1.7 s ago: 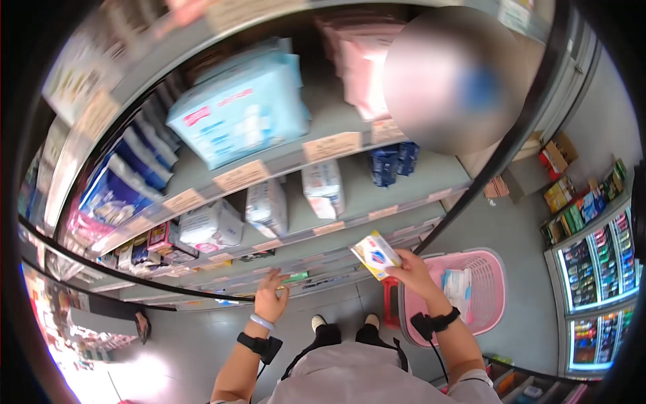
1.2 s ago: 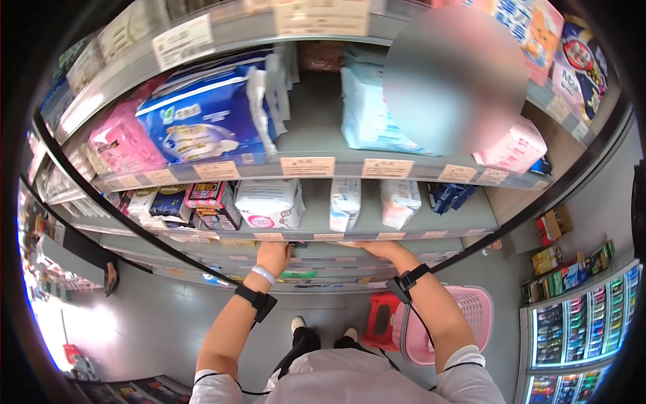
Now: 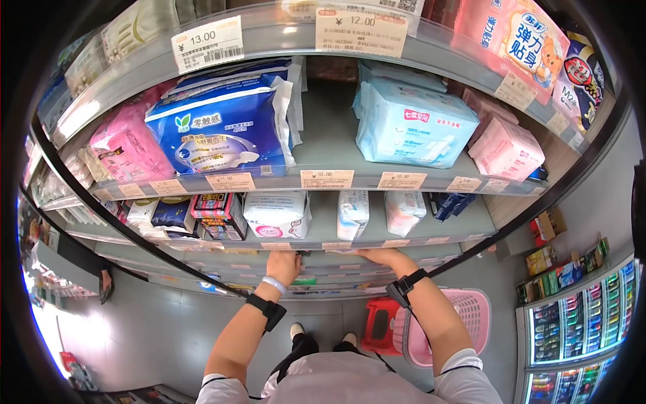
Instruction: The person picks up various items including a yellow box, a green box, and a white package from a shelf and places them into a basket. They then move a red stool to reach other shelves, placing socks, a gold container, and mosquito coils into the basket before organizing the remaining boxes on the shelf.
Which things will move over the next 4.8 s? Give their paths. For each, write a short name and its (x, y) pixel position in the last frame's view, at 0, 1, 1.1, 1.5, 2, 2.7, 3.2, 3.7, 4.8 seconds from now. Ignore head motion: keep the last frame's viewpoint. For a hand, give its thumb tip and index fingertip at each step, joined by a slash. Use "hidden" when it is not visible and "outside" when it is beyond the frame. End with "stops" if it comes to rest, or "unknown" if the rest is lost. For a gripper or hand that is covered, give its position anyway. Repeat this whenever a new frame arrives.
white and pink pouch: hidden (435, 339) (435, 337) (434, 335) (427, 342) (448, 330) (410, 323) (363, 292) (395, 251)
white and pink pouch: hidden hidden hidden hidden hidden hidden hidden (346, 268) (319, 298)
left hand: (299, 257)/(296, 247) (374, 311)/(377, 303) (372, 313)/(376, 306) (376, 319)/(377, 311) (379, 320)/(382, 311) (399, 321)/(403, 307) (403, 334)/(415, 310) (354, 301)/(355, 285) (314, 302)/(314, 292)
right hand: (354, 251)/(357, 247) (446, 331)/(453, 333) (447, 328)/(454, 332) (444, 320)/(456, 326) (439, 337)/(445, 338) (458, 329)/(462, 329) (426, 319)/(429, 313) (380, 306)/(387, 297) (412, 240)/(415, 233)

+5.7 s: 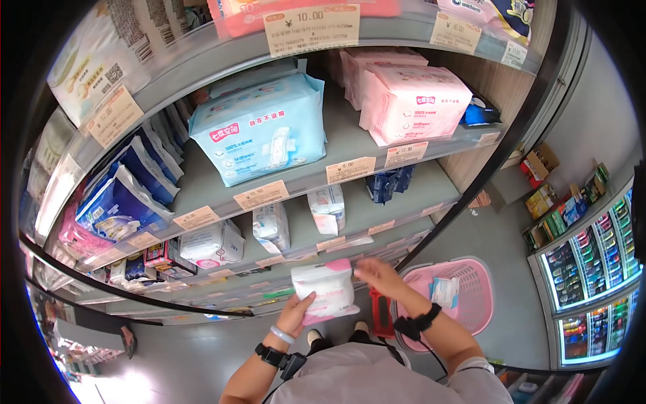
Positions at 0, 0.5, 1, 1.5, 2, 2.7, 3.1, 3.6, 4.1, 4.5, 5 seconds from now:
white and pink pouch: (324, 291) (354, 245) hidden hidden hidden (349, 238) stops
white and blue pouch: (444, 292) (444, 292) (444, 292) (444, 292) (448, 289) (440, 293) (453, 292) (406, 303) (408, 231) (397, 228) (392, 228)
white and blue pouch: hidden hidden hidden hidden hidden hidden hidden (382, 285) (353, 318) (339, 323) (346, 318)
left hand: (313, 295)/(319, 288) (321, 299)/(324, 294) (290, 313)/(294, 308) (315, 305)/(319, 301) (348, 305)/(349, 303) (364, 307)/(361, 308) (387, 300)/(386, 299) (394, 295)/(398, 293) (345, 312)/(347, 308) (330, 320)/(332, 316) (337, 313)/(339, 310)
right hand: (357, 272)/(360, 263) (369, 231)/(371, 225) (358, 226)/(362, 210) (362, 227)/(367, 215) (442, 289)/(445, 291) (447, 290)/(446, 296) (461, 296)/(460, 295) (432, 308)/(424, 296) (425, 217)/(425, 214) (410, 204)/(413, 195) (407, 208)/(414, 201)

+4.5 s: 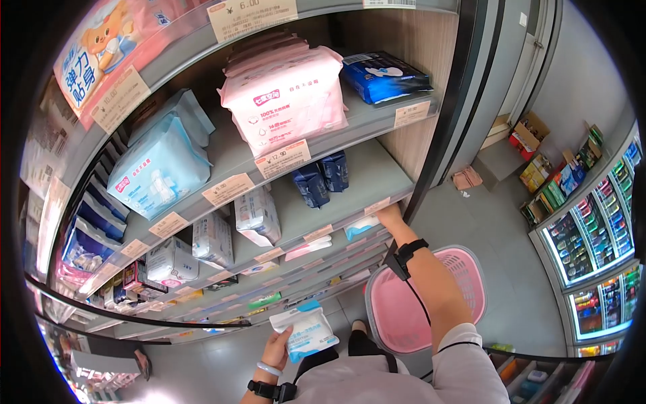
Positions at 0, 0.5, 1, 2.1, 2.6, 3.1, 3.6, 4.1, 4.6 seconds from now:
white and blue pouch: (306, 330) (312, 325) (335, 300) (361, 225) (359, 225) (359, 225) (363, 216) stops
pink plastic basket: (424, 299) (424, 299) (424, 299) (424, 299) (424, 299) (424, 299) (424, 299) (425, 300) (357, 347)
left hand: (290, 329)/(295, 324) (296, 322)/(302, 318) (319, 299)/(327, 295) (299, 322)/(305, 318) (304, 321)/(309, 317) (307, 322)/(311, 319) unknown
right hand: (368, 200)/(373, 190) (368, 204)/(376, 195) (357, 299)/(356, 291) (371, 201)/(373, 195) (370, 204)/(377, 197) (374, 205)/(382, 201) (410, 256)/(421, 244) (427, 334)/(442, 337) (381, 384)/(386, 378)

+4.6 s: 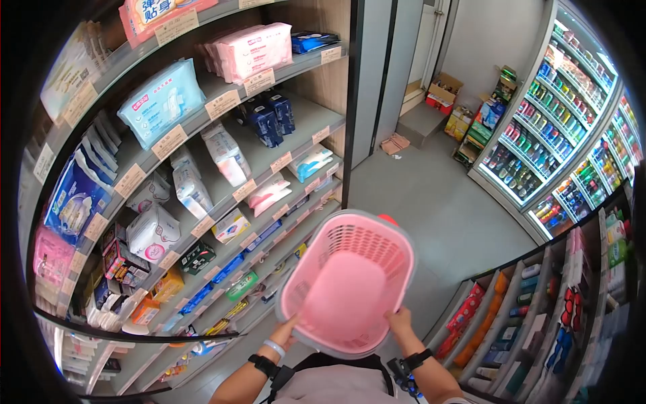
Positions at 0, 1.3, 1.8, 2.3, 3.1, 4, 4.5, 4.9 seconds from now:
pink plastic basket: (346, 284) hidden hidden (328, 296) (354, 280) (365, 270) (363, 270) (342, 277)
red plastic stool: (388, 220) hidden hidden (361, 183) (363, 206) stops

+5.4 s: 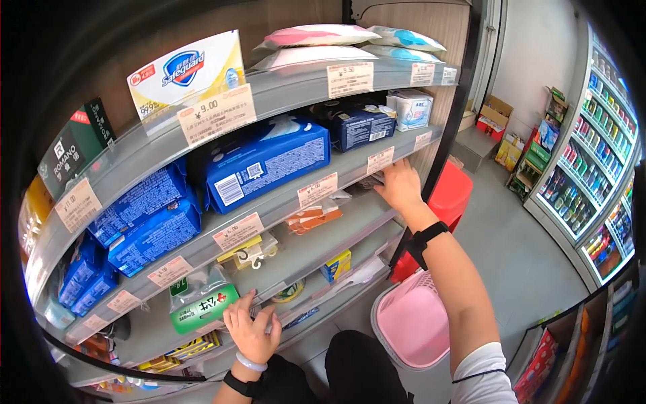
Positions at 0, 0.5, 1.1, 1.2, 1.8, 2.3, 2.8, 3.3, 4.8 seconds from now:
sock packs with gold labels: (369, 184) (370, 182) (388, 202) (387, 223) (383, 278) (397, 302) (424, 318) (407, 315) (406, 314)
left hand: (272, 317)/(271, 309) (272, 318)/(270, 308) (380, 227)/(391, 227) (389, 225)/(401, 219) (389, 316)/(390, 293) (408, 333)/(406, 309) (284, 307)/(283, 293) (233, 295)/(220, 272) (233, 295)/(224, 274)
right hand: (379, 189)/(384, 161) (389, 174)/(389, 163) (427, 236)/(423, 215) (428, 268)/(421, 245) (410, 301)/(417, 265) (409, 321)/(396, 310) (424, 314)/(423, 315) (404, 315)/(403, 319) (376, 189)/(376, 173)

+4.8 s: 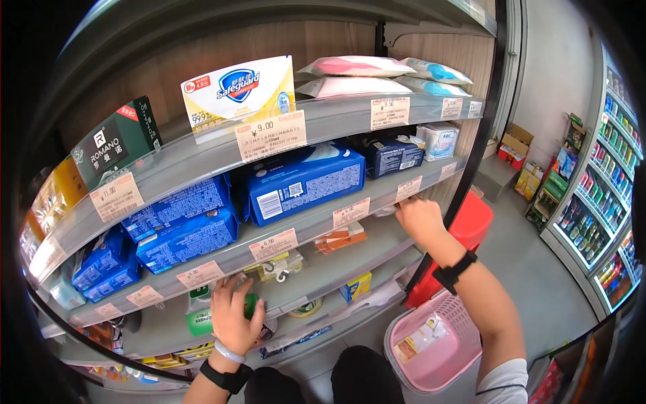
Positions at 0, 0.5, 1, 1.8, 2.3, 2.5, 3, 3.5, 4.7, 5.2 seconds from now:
gray sock packs with white labels: (389, 209) (391, 262) (406, 298) (444, 352) (434, 351) (435, 353) (430, 360) stops
sock packs with orange edges: (340, 237) (340, 237) (340, 237) (340, 237) (340, 237) (340, 237) (340, 237) (339, 237) (361, 251) (378, 322)
left hand: (255, 304)/(250, 283) (370, 268)/(385, 274) (388, 323)/(389, 308) (298, 340)/(299, 325) (238, 317)/(240, 308) (216, 314)/(212, 298) (229, 316)/(224, 294) (230, 319)/(219, 299) (289, 290)/(275, 259) (378, 329)/(375, 314)
right hand: (401, 214)/(402, 200) (413, 299)/(411, 270) (437, 303)/(456, 277) (442, 357)/(442, 357) (431, 353)/(430, 354) (432, 353)/(431, 357) (452, 283)/(464, 272) (335, 208)/(346, 195) (370, 235)/(366, 234) (391, 366)/(398, 331)

